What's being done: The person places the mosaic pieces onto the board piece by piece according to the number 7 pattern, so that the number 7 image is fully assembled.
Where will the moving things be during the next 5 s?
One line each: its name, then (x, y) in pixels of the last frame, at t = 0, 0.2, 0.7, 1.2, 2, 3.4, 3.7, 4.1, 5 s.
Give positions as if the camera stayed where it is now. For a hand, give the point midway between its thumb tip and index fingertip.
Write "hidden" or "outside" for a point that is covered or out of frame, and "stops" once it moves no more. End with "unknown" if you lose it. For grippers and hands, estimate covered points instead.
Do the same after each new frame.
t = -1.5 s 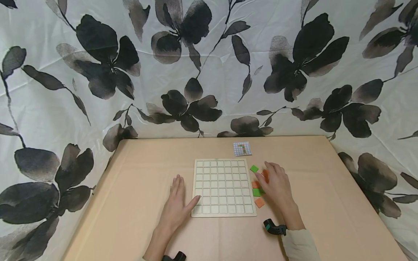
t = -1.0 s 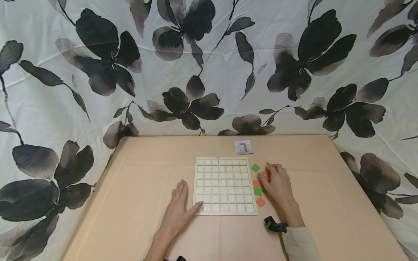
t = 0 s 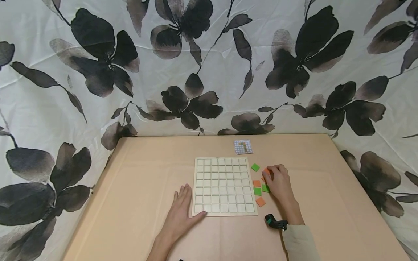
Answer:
orange square mosaic tile: (266, 171) (267, 171) (267, 171) (267, 170) (262, 171) (237, 166) (232, 166) (226, 164) (215, 168)
right hand: (265, 171) (265, 172) (266, 171) (267, 170) (263, 171) (237, 165) (232, 165) (226, 164) (215, 168)

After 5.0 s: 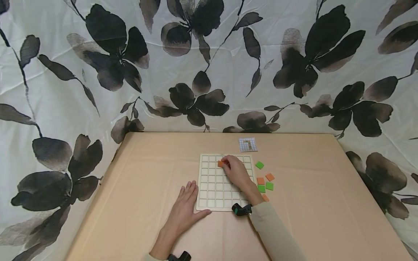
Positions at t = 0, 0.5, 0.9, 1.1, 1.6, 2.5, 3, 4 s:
right hand: (220, 163) (219, 164) (219, 164) (219, 165) (219, 164) (224, 164) (229, 164) (242, 164)

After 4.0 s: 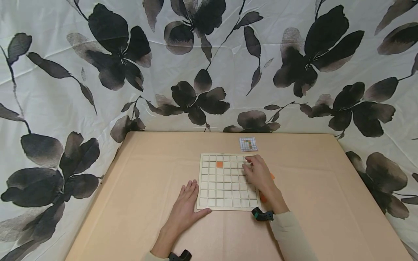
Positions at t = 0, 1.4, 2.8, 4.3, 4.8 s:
green square mosaic tile: (261, 163) (261, 163) (261, 159) (259, 155) (255, 154)
right hand: (243, 162) (259, 158) (260, 160) (259, 155) (255, 154)

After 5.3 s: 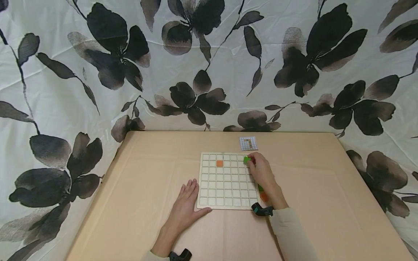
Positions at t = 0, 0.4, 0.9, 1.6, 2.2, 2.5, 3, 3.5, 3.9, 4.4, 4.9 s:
green square mosaic tile: (247, 159) (242, 161) (237, 161) (232, 161) (229, 162) stops
right hand: (247, 160) (242, 161) (237, 161) (232, 160) stops

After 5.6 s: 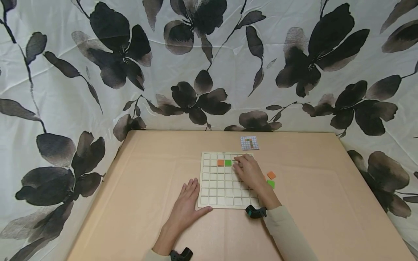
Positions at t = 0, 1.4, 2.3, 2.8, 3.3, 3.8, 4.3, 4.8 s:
right hand: (233, 163) (242, 166) (252, 170) (258, 171) (265, 171) (269, 172) stops

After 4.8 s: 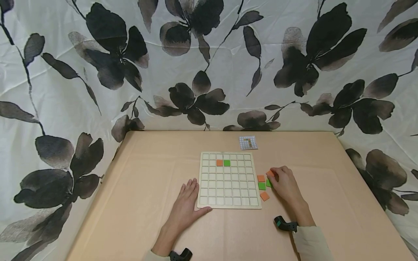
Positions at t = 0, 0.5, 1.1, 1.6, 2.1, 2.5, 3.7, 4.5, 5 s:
orange square mosaic tile: (270, 174) (270, 173) (270, 172) (269, 171) (266, 168) (263, 167) (253, 163) (247, 164) (242, 163)
right hand: (270, 174) (269, 174) (270, 173) (270, 171) (267, 168) (263, 167) (253, 162) (246, 163) (241, 162)

